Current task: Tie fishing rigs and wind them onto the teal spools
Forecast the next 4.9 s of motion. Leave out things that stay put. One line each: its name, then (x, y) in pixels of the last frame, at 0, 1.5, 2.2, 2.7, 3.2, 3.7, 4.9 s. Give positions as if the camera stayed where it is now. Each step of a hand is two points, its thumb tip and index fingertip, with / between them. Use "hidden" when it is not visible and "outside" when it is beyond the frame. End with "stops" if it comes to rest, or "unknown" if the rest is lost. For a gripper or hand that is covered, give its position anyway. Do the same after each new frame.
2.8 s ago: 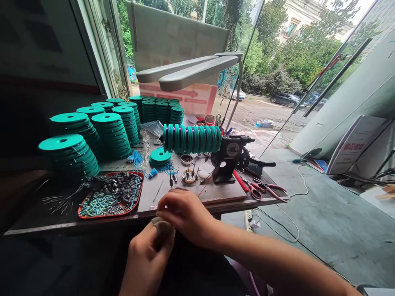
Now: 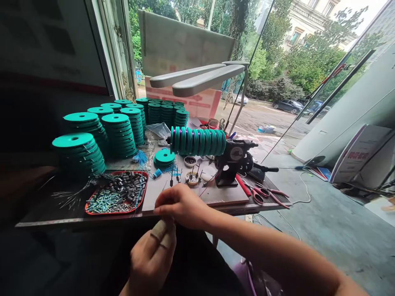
fishing line rig with small fittings: hidden hidden (181, 232) (186, 236) (190, 238) (196, 239) (194, 240)
left hand: (168, 233)/(173, 227) (172, 235)/(174, 231) (184, 233)/(176, 233) (189, 234)/(183, 240) (186, 246)/(186, 238) (194, 247)/(192, 244) (196, 244)/(194, 242)
right hand: (152, 214)/(155, 215) (153, 217)/(156, 218) (186, 245)/(181, 247) (187, 243)/(187, 247) (174, 252)/(174, 260) (204, 226)/(198, 232) (202, 243)/(207, 244)

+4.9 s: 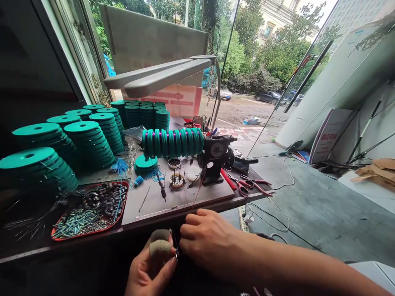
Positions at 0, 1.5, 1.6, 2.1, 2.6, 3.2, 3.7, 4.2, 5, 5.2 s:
left hand: (179, 256)/(177, 253) (174, 255)/(174, 253) (174, 255)/(173, 252) (172, 255)/(172, 253) (175, 258)/(174, 251) (176, 257)/(175, 251) (174, 254)/(169, 242) (176, 254)/(171, 244) (181, 252)/(177, 245) (177, 241)/(179, 245)
right hand: (186, 254)/(190, 253) (178, 246)/(178, 252) (179, 246)/(179, 251) (183, 244)/(183, 250) (179, 251)/(177, 257) (179, 255)/(175, 261) (174, 261)/(167, 264) (186, 260)/(181, 270) (195, 235)/(196, 252) (191, 231)/(194, 248)

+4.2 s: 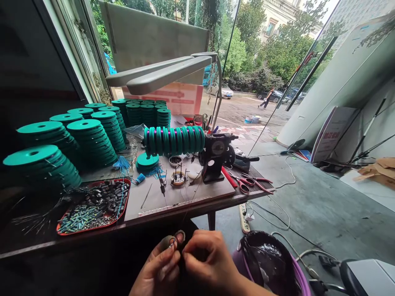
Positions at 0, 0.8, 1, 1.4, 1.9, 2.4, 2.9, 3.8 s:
fishing line rig with small fittings: (175, 247) (179, 246) (176, 244) (173, 254) (167, 247) (161, 241) (155, 233) (153, 238)
left hand: (177, 249)/(173, 240) (182, 247)/(178, 240) (178, 237)/(180, 241) (179, 238)/(176, 230) (163, 235)/(155, 246) (168, 239)/(164, 242) (153, 237)/(144, 233) (154, 241)/(151, 235)
right hand: (187, 255)/(182, 265) (195, 230)/(197, 247) (192, 227)/(194, 244) (174, 253)/(175, 260) (181, 234)/(187, 245) unknown

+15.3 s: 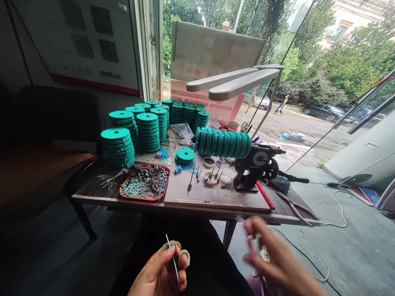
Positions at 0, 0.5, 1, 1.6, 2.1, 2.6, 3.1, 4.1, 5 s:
red-handled scissors: (254, 251) (277, 201) (278, 197) stops
thin metal needle: hidden hidden (176, 248) (174, 246) (179, 216) (182, 194) (185, 177) stops
fishing line rig with small fittings: hidden hidden (176, 238) (177, 238) (182, 234) (188, 227) (190, 214) (195, 189) (195, 195)
right hand: (245, 246)/(246, 236) (266, 201)/(266, 204) (176, 236)/(180, 244) (179, 228)/(181, 239) (182, 223)/(184, 233) (191, 213)/(193, 224) (185, 225)/(190, 236) (196, 145)/(196, 150) (196, 145)/(196, 151)

